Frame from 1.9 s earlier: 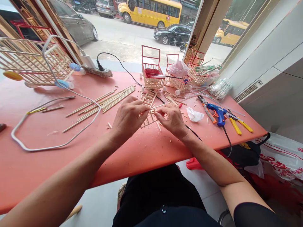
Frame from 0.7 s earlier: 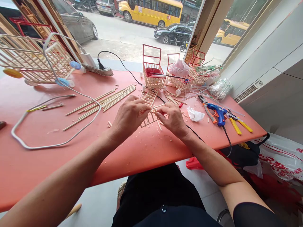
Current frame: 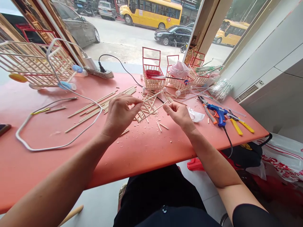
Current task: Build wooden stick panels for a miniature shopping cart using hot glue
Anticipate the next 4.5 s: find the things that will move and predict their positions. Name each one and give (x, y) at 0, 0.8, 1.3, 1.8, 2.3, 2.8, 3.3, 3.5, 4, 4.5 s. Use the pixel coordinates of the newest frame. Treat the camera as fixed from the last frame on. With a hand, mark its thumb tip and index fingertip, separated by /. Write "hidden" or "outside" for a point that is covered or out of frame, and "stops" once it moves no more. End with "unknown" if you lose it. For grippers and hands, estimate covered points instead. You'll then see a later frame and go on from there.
ladder-like wooden stick panel: (150, 107) (149, 111) (146, 114) (151, 121) (149, 122) (148, 122) (148, 122) (150, 123) (153, 125) (153, 125)
short wooden stick: (164, 127) (164, 127) (162, 127) (165, 117) (156, 117) (155, 118) (154, 117) (154, 112) stops
left hand: (141, 102)/(144, 104) (145, 106)/(146, 107) (141, 109)/(141, 110) (147, 115)/(149, 117) (147, 115)/(149, 116) (147, 115)/(148, 116) (145, 115)/(147, 117) (146, 118)/(147, 119) (158, 118)/(155, 116) (153, 114)/(155, 117)
right hand: (160, 104)/(167, 112) (158, 106)/(161, 112) (164, 127)/(166, 128) (167, 120)/(168, 124) (160, 118)/(160, 120) (160, 119)/(159, 122) (157, 118)/(158, 121) (154, 114)/(159, 117) (155, 108)/(158, 111) (153, 110)/(159, 110)

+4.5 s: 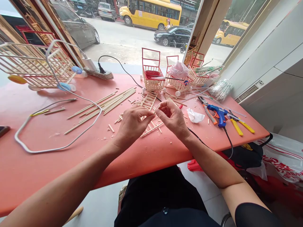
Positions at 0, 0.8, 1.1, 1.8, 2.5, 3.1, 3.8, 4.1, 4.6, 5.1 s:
blue hot glue gun: (219, 113) (219, 113) (219, 113) (219, 115) (215, 106) (188, 113) (186, 113) (186, 113) (189, 109) (189, 109)
short wooden stick: (155, 111) (160, 110) (156, 112) (160, 115) (158, 113) (154, 108) (153, 107) (153, 108) (152, 103) (145, 99)
left hand: (153, 115)/(155, 118) (157, 118)/(159, 122) (161, 116)/(153, 112) (158, 117)/(157, 118) (158, 113)/(157, 114) (155, 111)/(154, 111) (154, 110)/(153, 110) (154, 110)/(153, 110) (155, 107)/(153, 108) (148, 104)/(143, 101)
right hand: (153, 111)/(158, 110) (159, 107)/(162, 109) (153, 111)/(158, 114) (225, 113)/(226, 123) (215, 104)/(206, 113) (185, 117)/(182, 128) (182, 117)/(182, 128) (182, 116)/(184, 128) (184, 114)/(181, 122) (184, 113)/(180, 122)

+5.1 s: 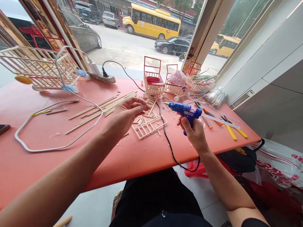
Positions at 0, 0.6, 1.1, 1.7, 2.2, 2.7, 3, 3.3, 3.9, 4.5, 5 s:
blue hot glue gun: (187, 113) (188, 113) (186, 114) (182, 116) (180, 116) (180, 116) (190, 112) (214, 110) (215, 120) stops
short wooden stick: (147, 103) (147, 103) (148, 103) (152, 109) (152, 110) (152, 110) (152, 111) (150, 108) (154, 113) (157, 116) (156, 115)
left hand: (149, 107)/(144, 104) (148, 107)/(146, 105) (149, 105)/(148, 100) (154, 112)/(151, 110) (153, 113)/(152, 111) (153, 112)/(151, 111) (153, 113)/(152, 112) (154, 110)/(151, 108) (158, 115)/(154, 113) (160, 117)/(157, 116) (159, 117)/(157, 116)
right hand: (182, 116)/(178, 125) (183, 116)/(178, 125) (180, 119)/(177, 126) (177, 120)/(177, 131) (176, 120)/(178, 131) (175, 120)/(179, 132) (185, 120)/(177, 124) (220, 102)/(208, 114) (217, 114)/(215, 123) (173, 113)/(172, 115) (153, 122)/(156, 120)

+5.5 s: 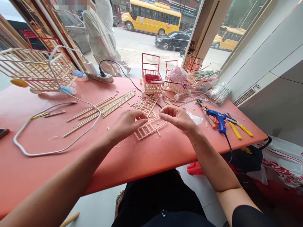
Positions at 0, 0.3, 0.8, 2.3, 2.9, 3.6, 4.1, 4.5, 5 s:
ladder-like wooden stick panel: (150, 129) (151, 129) (151, 130) (143, 125) (143, 128) (143, 129) stops
short wooden stick: (160, 112) (161, 112) (160, 120) (154, 118) (151, 122) stops
left hand: (149, 120)/(147, 122) (149, 124)/(147, 125) (148, 124)/(147, 127) (145, 119)/(142, 124) (142, 122)/(142, 125) (143, 122)/(142, 127) (146, 123)/(145, 129) stops
right hand: (157, 116)/(161, 116) (158, 116)/(161, 115) (157, 119)/(160, 118) (155, 117)/(157, 119) (152, 121)/(154, 124) (152, 122)/(154, 125) (153, 123)/(155, 126) (153, 123)/(154, 126) (152, 122)/(152, 125)

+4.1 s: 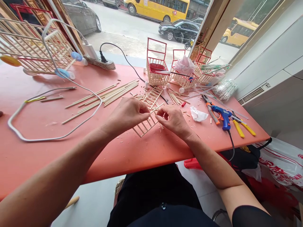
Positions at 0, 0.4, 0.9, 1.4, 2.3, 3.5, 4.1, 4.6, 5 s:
ladder-like wooden stick panel: (148, 122) (148, 122) (148, 122) (149, 123) (147, 117) (147, 113) (148, 115) (150, 118) (150, 118)
short wooden stick: (155, 115) (155, 116) (155, 116) (155, 117) (156, 112) (155, 108) hidden hidden hidden
left hand: (151, 115)/(149, 121) (151, 115)/(148, 122) (151, 115)/(149, 121) (151, 116)/(149, 122) (150, 112)/(148, 114) (150, 109)/(148, 111) (149, 109)/(147, 113) (152, 111)/(151, 115) (153, 112)/(150, 117)
right hand: (157, 116)/(159, 119) (157, 116)/(158, 119) (156, 115)/(156, 118) (156, 116)/(156, 119) (165, 101)/(165, 108) (165, 102)/(163, 105) (157, 105)/(157, 106) (157, 109)/(157, 111) (157, 109)/(157, 113)

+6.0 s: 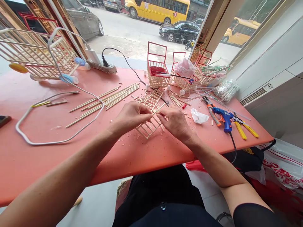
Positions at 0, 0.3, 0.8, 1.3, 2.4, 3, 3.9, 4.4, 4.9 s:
ladder-like wooden stick panel: (151, 124) (150, 121) (147, 122) (141, 120) (145, 129) stops
short wooden stick: hidden (157, 116) (154, 119) hidden (152, 124) hidden hidden hidden hidden
short wooden stick: (162, 128) (162, 128) (162, 128) (161, 125) (159, 118) (156, 120) (153, 116) (152, 117) (155, 115)
left hand: (154, 117)/(150, 122) (151, 117)/(150, 120) (148, 117)/(146, 119) (141, 116)/(139, 117) (145, 122)/(145, 125) (145, 123)/(146, 124) (152, 116)/(152, 118) (153, 118)/(153, 120) (155, 114)/(153, 118)
right hand: (157, 114)/(159, 120) (164, 104)/(163, 108) (166, 105)/(167, 110) (162, 124)/(166, 126) (161, 119)/(160, 119) (159, 121)/(158, 120) (154, 119)/(156, 117) (155, 119)/(155, 121) (156, 118)/(154, 119)

